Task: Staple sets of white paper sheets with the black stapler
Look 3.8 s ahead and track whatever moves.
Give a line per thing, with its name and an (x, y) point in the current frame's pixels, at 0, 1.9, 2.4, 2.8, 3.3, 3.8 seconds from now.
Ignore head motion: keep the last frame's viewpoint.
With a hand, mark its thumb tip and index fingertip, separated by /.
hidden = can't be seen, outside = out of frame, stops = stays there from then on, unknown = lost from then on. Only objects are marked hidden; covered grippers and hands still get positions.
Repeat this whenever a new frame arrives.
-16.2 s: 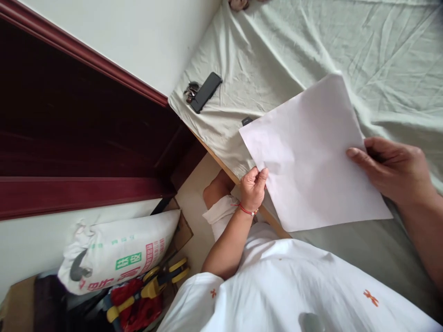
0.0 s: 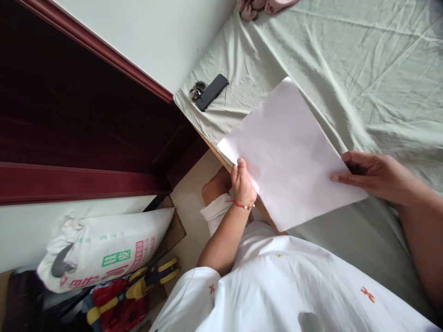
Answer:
stack of white paper sheets: (287, 155) (322, 173) (328, 184) (325, 181) (320, 178) (319, 178)
left hand: (239, 156)/(244, 156) (262, 150)/(264, 157) (263, 156)/(260, 164) (262, 150)/(260, 157) (262, 150)/(260, 157) (249, 160)/(260, 138)

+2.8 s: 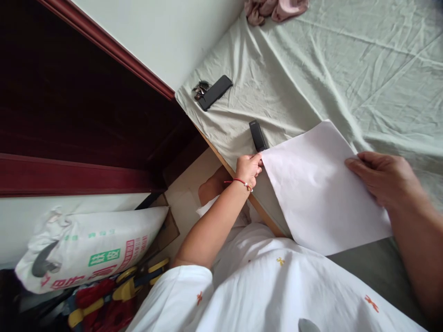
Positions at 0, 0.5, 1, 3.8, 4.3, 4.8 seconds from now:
stack of white paper sheets: (324, 186) (320, 183) (319, 182) (304, 175) (306, 176) (307, 174)
left hand: (264, 153)/(262, 159) (263, 153)/(261, 159) (250, 162)/(262, 141) (254, 170)/(253, 176) (252, 170)/(247, 164) (253, 171)/(259, 172)

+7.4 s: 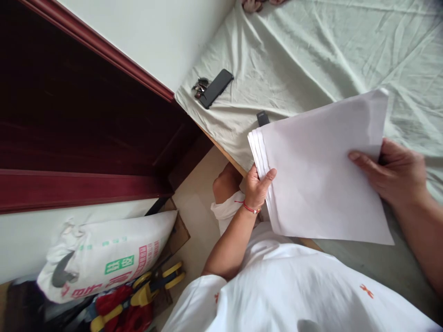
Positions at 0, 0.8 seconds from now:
stack of white paper sheets: (324, 170) (281, 124)
left hand: (275, 168)/(272, 161) (250, 146)/(252, 143)
right hand: (349, 156)/(355, 157) (365, 151)/(353, 137)

